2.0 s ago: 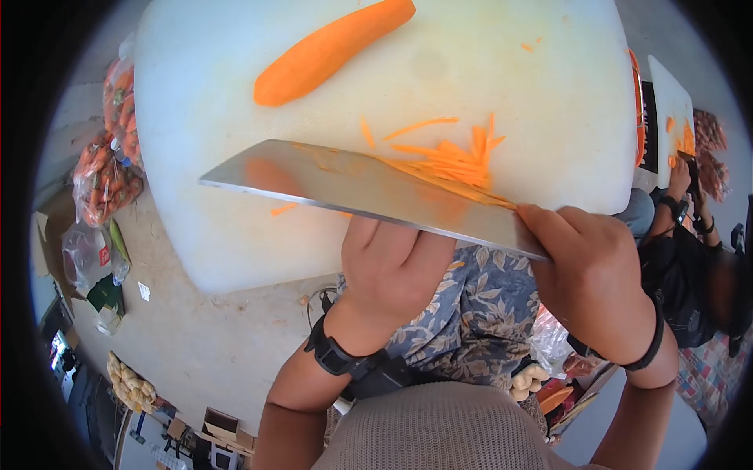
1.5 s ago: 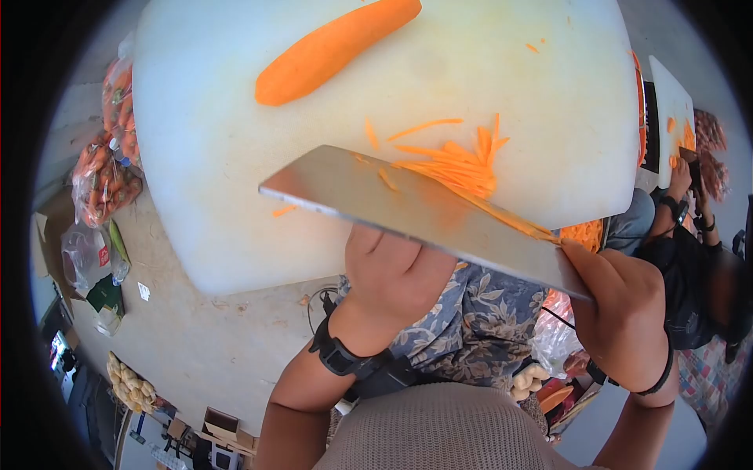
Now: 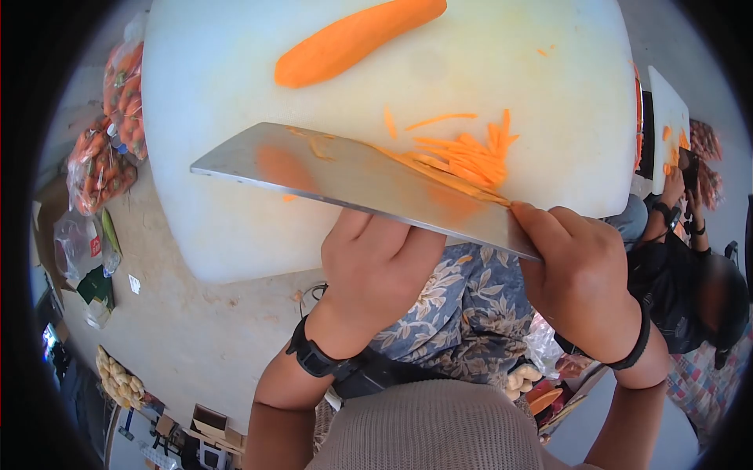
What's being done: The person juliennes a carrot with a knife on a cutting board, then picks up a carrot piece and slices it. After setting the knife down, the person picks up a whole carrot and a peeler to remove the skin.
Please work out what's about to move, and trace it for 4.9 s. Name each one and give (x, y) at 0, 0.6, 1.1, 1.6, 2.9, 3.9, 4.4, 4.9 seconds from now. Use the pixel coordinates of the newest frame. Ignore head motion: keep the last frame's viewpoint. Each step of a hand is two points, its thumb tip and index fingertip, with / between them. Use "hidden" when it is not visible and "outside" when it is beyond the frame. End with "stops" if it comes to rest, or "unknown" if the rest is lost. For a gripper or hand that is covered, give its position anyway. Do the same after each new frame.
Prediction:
steel cleaver: (365, 182) (369, 196) (389, 198) (396, 197) (386, 217) (343, 196) (342, 193) (332, 188)
left hand: (419, 226)/(439, 201) (421, 234)/(442, 212) (424, 232)/(443, 207) (414, 232)/(436, 206) (403, 235)/(419, 219) (404, 233)/(417, 215) (403, 230)/(417, 209) (408, 228)/(423, 207)
right hand: (538, 247)/(522, 214) (542, 262)/(523, 211) (546, 260)/(532, 222) (550, 272)/(541, 234) (550, 286)/(537, 250) (505, 256)/(508, 255) (504, 256)/(507, 252) (499, 256)/(485, 225)

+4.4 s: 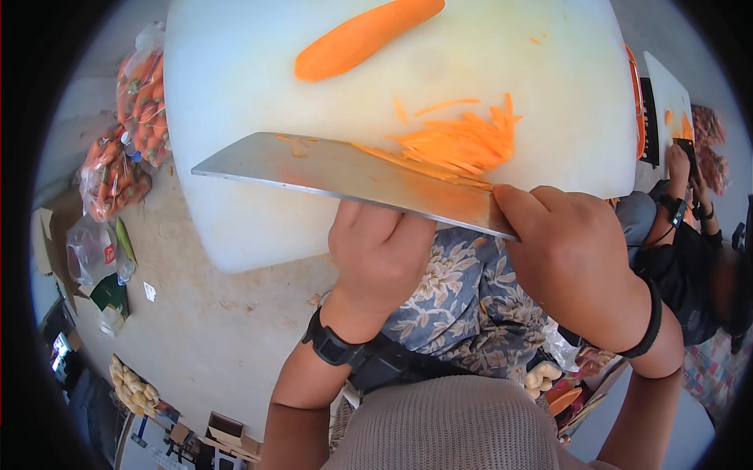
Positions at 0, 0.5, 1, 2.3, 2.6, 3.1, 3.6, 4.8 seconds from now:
steel cleaver: (359, 176) (349, 172) (349, 157) (377, 197) (362, 193) (342, 180) (361, 178) (372, 155)
left hand: (418, 210)/(430, 188) (423, 209)/(435, 186) (420, 204)/(430, 183) (407, 222)/(419, 206) (403, 219)/(417, 199) (395, 213)/(415, 193) (400, 215)/(411, 195) (410, 212)/(422, 190)
right hand: (516, 229)/(518, 224) (512, 231)/(495, 200) (504, 219)/(507, 215) (530, 247)/(536, 240) (526, 250)/(527, 240) (503, 231)/(505, 221) (510, 237)/(502, 215) (484, 225)/(502, 221)

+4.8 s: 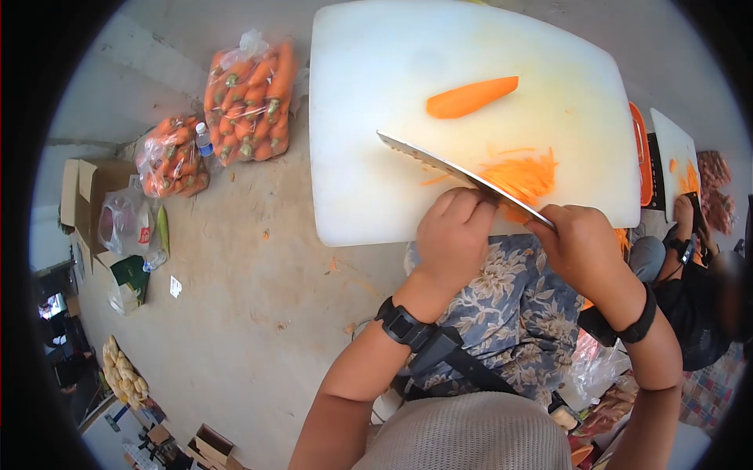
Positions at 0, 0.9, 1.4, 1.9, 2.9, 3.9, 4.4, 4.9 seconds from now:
steel cleaver: (461, 175) (446, 184) (549, 181) (629, 152) (595, 124) (594, 155) (626, 132) (629, 136)
peeled carrot piece: (472, 98) (472, 98) (472, 98) (472, 98) (472, 98) (472, 98) (472, 98) (502, 115)
bunch of julienned carrot strips: (519, 179) (535, 182) hidden hidden hidden hidden hidden hidden
left hand: (485, 216)/(495, 200) (332, 163)/(316, 140) (397, 160)/(374, 135) (404, 163)/(383, 142) (405, 167)/(387, 143) (401, 165)/(385, 141) (440, 152)/(412, 121) (503, 132)/(508, 104)
right hand: (533, 226)/(545, 226) (487, 247)/(491, 248) (573, 232)/(572, 230) (635, 196)/(631, 192) (606, 163)/(602, 170) (601, 198)/(597, 199) (620, 159)/(615, 168) (624, 165)/(618, 172)

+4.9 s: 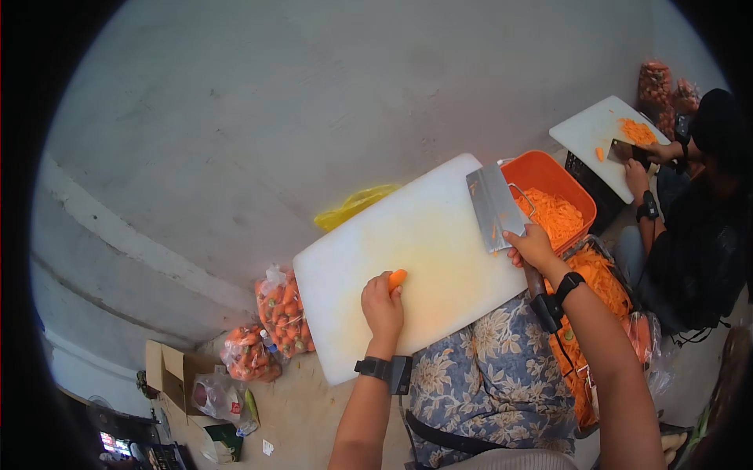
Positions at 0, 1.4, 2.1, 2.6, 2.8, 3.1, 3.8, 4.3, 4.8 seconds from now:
steel cleaver: (495, 208) (490, 209) (426, 311) (442, 339) (450, 339) (417, 340) (398, 341) (441, 333) (429, 345)
peeled carrot piece: (393, 280) (422, 304) (416, 324) (441, 320) (448, 323) (445, 320) (440, 315) (435, 311) (441, 317)
left hand: (399, 289)/(389, 273) (438, 309)/(423, 283) (430, 330)/(427, 317) (449, 352)/(452, 341) (452, 358)/(455, 346) (441, 346)/(443, 330) (441, 348)/(443, 332) (435, 346)/(436, 332) (443, 356)/(444, 342)
right hand: (504, 234)/(511, 239) (503, 235)/(510, 242) (489, 299)/(466, 289) (508, 316)/(469, 298) (512, 314)/(472, 297) (480, 308)/(448, 295) (467, 314)/(436, 301) (502, 309)/(467, 293) (490, 316)/(454, 297)

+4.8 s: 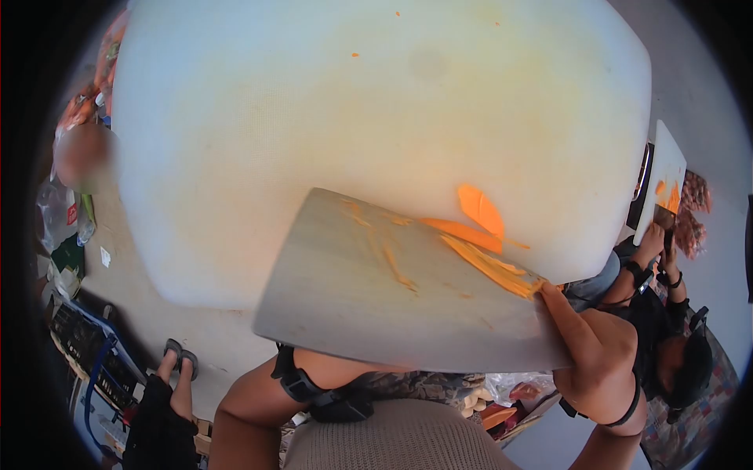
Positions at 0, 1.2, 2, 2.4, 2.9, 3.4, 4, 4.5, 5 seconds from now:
steel cleaver: (412, 288) (405, 230) (411, 239) (418, 252) (393, 242) (385, 233) (417, 263) (353, 217) (412, 260)
peeled carrot piece: (453, 230) (464, 232) (459, 223) (462, 218) (455, 228) (461, 223) (457, 232) (456, 221) (459, 234)
left hand: (429, 324)/(443, 298) (431, 278)/(454, 261) (429, 282)/(451, 266) (428, 293)/(451, 279) (428, 282)/(453, 270) (427, 286)/(455, 276) (427, 301)/(454, 291) (424, 281)/(457, 269) (423, 294)/(450, 281)
right hand: (561, 358)/(549, 286) (539, 302)/(540, 295) (554, 329)/(545, 288) (553, 331)/(548, 287) (551, 332)/(538, 285) (540, 311)/(525, 261) (554, 354)/(554, 300) (515, 295)/(502, 252) (556, 347)/(551, 304)

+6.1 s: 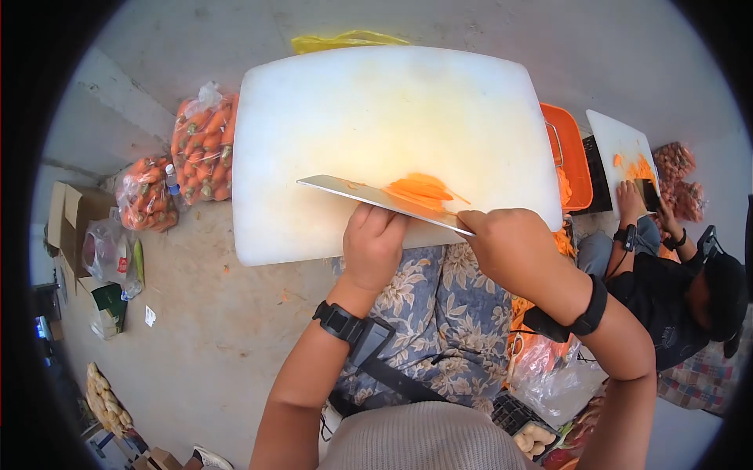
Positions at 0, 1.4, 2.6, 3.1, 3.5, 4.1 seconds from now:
steel cleaver: (384, 201) (421, 237) (391, 211) (384, 214) (366, 200) (388, 224)
left hand: (400, 219)/(406, 205) (405, 247)/(412, 230) (392, 222)/(398, 209) (395, 232)/(400, 218) (383, 223)/(388, 207) (379, 227)/(383, 210)
right hand: (480, 239)/(476, 235) (524, 274)/(497, 229) (487, 255)/(488, 249) (480, 250)/(468, 235) (451, 230)/(451, 222) (490, 263)/(474, 235)

